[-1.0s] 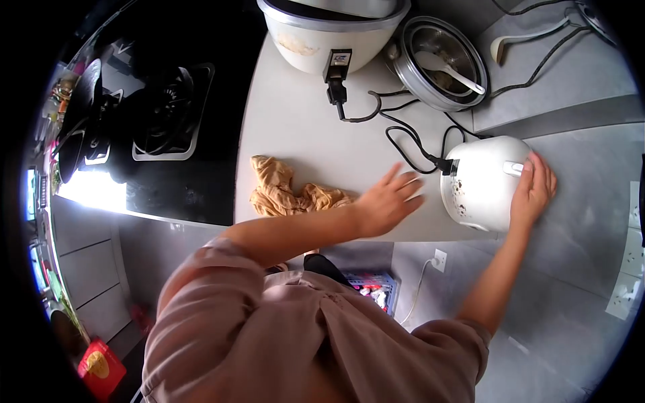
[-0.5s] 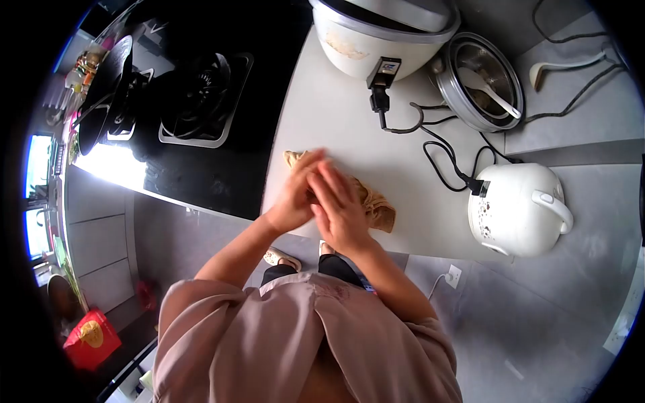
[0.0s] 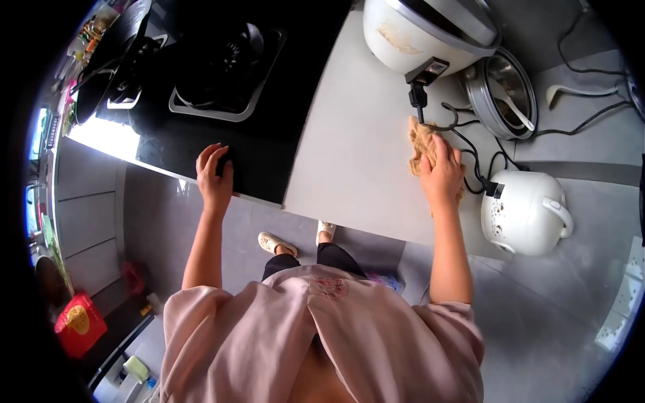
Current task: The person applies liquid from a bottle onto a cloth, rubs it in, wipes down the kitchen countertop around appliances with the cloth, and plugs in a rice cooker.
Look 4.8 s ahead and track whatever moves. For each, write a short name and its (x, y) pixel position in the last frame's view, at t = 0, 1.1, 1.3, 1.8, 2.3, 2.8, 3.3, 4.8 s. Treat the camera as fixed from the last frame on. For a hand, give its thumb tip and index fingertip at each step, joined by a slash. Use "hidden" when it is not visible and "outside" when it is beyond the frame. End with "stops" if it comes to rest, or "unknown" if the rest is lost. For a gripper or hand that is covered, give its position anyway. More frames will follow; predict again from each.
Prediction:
tan cleaning cloth: (427, 151) (452, 199) (371, 191) (331, 174) (424, 157) (407, 194) (437, 217) (438, 212)
left hand: (226, 163)/(226, 149) (233, 160)/(231, 148) (234, 160)/(231, 148) (233, 160)/(232, 148) (232, 160)/(231, 148) (233, 161)/(231, 148) (232, 160)/(231, 148) (216, 169)/(217, 159)
right hand: (424, 159)/(433, 138) (437, 204)/(459, 194) (357, 196)/(373, 175) (317, 191)/(317, 166) (421, 169)/(436, 148) (395, 208)/(411, 190) (459, 219)/(463, 202) (422, 228)/(434, 220)

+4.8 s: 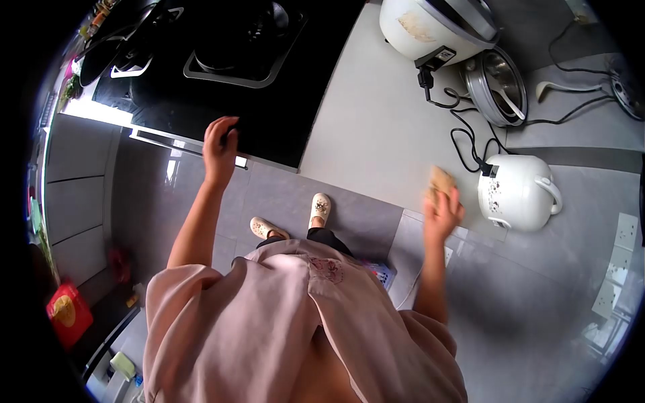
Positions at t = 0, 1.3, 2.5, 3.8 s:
tan cleaning cloth: (440, 186) (459, 226) (117, 131) (79, 97)
left hand: (232, 131)/(235, 120) (207, 209)/(211, 203) (112, 262)/(110, 258) (77, 118)/(78, 116)
right hand: (427, 199)/(438, 192) (470, 218)/(472, 222) (114, 127)/(116, 119) (77, 94)/(80, 90)

